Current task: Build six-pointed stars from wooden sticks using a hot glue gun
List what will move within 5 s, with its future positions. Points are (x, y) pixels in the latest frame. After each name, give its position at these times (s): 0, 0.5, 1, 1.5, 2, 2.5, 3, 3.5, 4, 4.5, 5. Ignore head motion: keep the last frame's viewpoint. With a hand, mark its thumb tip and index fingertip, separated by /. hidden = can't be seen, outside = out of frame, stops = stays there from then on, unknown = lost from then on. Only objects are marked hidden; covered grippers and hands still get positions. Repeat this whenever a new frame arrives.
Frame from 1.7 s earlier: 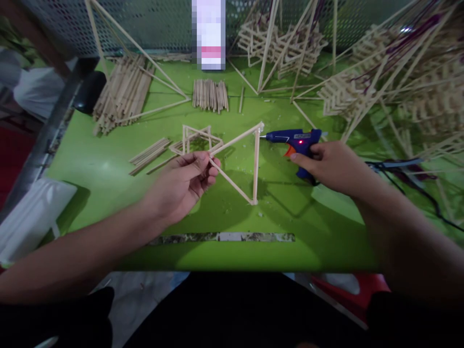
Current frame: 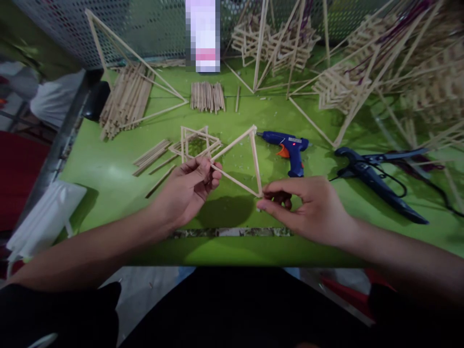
wooden stick triangle: (242, 162) (245, 158) (246, 157) (247, 158) (246, 156) (246, 157) (248, 157) (248, 161) (236, 177) stops
left hand: (211, 164)/(209, 166) (209, 166)/(210, 165) (211, 166)/(210, 165) (214, 163)/(211, 163) (214, 161)/(214, 164) (213, 162)/(214, 166) (215, 168)/(208, 170) (213, 169)/(217, 167) (222, 190)/(215, 156) (220, 190)/(223, 168) (220, 185)/(227, 176)
right hand: (256, 202)/(260, 204) (264, 190)/(265, 197) (265, 187)/(266, 194) (266, 186)/(266, 194) (266, 186)/(267, 193) (267, 185)/(268, 193) (272, 182)/(271, 185) (274, 183)/(273, 184) (267, 191)/(268, 198) (268, 193)/(270, 202) (269, 193)/(271, 203)

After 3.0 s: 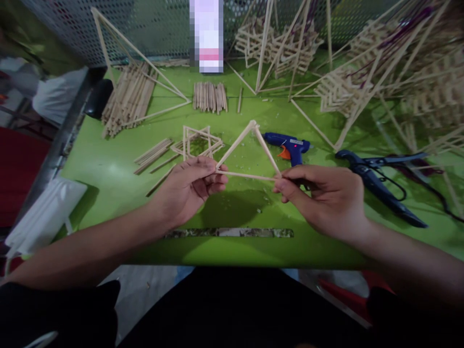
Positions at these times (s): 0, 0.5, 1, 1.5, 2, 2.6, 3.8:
wooden stick triangle: (250, 158) (250, 161) (238, 177) stops
left hand: (217, 168)/(210, 169) (215, 169)/(220, 167) (223, 190)/(218, 155) (221, 190)/(225, 168) (223, 185)/(230, 176) (224, 190)/(230, 170) (226, 187)/(232, 172)
right hand: (274, 183)/(273, 186) (276, 184)/(274, 184) (268, 191)/(269, 199) (269, 193)/(272, 202) (270, 193)/(273, 203) (270, 195)/(271, 206) (271, 195)/(275, 208)

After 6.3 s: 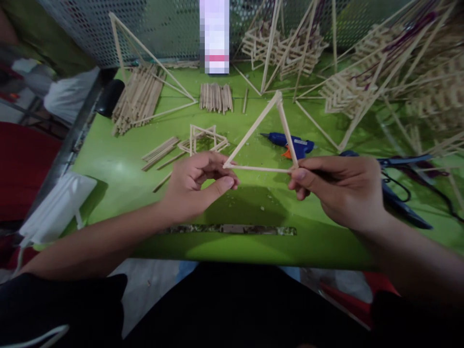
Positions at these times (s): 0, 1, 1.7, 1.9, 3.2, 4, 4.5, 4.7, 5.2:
wooden stick triangle: (267, 143) (265, 146) (248, 169) (250, 171) (252, 163) (249, 171) stops
left hand: (234, 182)/(234, 169) (229, 174)/(230, 172) (235, 191)/(235, 149) (234, 192)/(235, 150) (229, 177)/(236, 153) (232, 183)/(235, 147) (229, 177)/(238, 152) stops
right hand: (288, 173)/(289, 175) (284, 173)/(282, 173) (272, 189)/(274, 194) (274, 191)/(278, 199) (281, 183)/(285, 191) (277, 187)/(280, 197) stops

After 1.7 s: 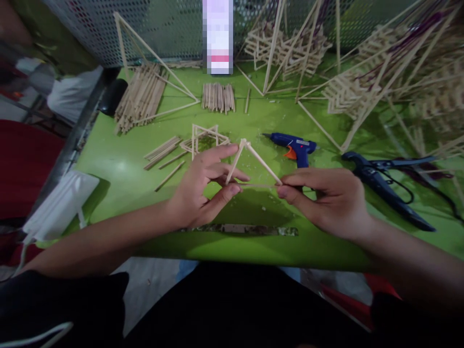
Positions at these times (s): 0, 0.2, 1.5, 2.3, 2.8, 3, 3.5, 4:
left hand: (237, 191)/(238, 149) (236, 192)/(238, 150) (231, 177)/(239, 152) (234, 183)/(238, 147) (231, 177)/(241, 151) (231, 175)/(239, 152) (229, 175)/(241, 154) (227, 170)/(236, 149)
right hand: (274, 190)/(276, 194) (276, 192)/(280, 199) (283, 183)/(288, 192) (279, 188)/(282, 198) (280, 188)/(283, 198) (280, 187)/(282, 197) (280, 186)/(285, 197) (282, 186)/(287, 197)

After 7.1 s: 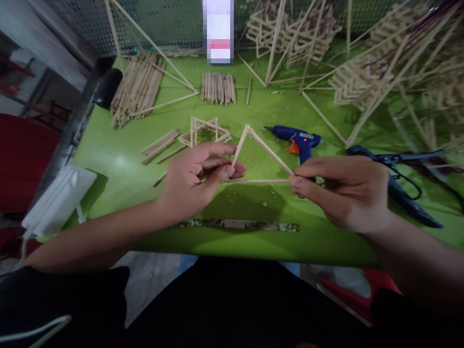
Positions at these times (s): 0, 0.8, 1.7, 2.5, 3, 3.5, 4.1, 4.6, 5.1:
wooden stick triangle: (257, 160) (264, 149) (264, 143) (261, 136) (265, 145) (285, 192) (272, 166) (260, 146) (263, 149)
left hand: (237, 170)/(239, 154) (239, 170)/(241, 160) (230, 159)/(234, 158) (229, 155)/(231, 156) (235, 161)/(235, 164) (257, 192)/(250, 196) (251, 175)/(242, 179) (239, 160)/(234, 165) (240, 165)/(236, 168)
right hand: (289, 182)/(291, 190) (294, 175)/(295, 181) (283, 168)/(278, 168) (308, 151)/(303, 158) (321, 133)/(324, 127) (287, 177)/(284, 171) (384, 97)/(383, 126) (291, 166)/(289, 152) (292, 158)/(298, 171)

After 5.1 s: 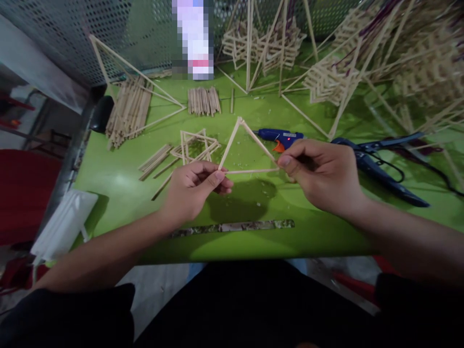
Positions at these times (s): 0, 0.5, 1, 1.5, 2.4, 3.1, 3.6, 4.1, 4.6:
wooden stick triangle: (246, 154) (237, 145) (241, 149) (246, 153) (227, 132) (224, 127) (217, 122) (220, 122) (221, 124)
left hand: (228, 171)/(226, 174) (221, 164)/(218, 169) (222, 168)/(221, 171) (221, 170)/(221, 172) (211, 155)/(211, 160) (208, 150)/(211, 157) (203, 146)/(207, 154) stops
right hand: (273, 159)/(281, 170) (284, 150)/(286, 162) (263, 178)/(270, 181) (265, 181)/(279, 185) (250, 210)/(237, 177) (263, 195)/(258, 180) (258, 168)/(255, 165) (266, 172)/(259, 172) (272, 159)/(269, 161)

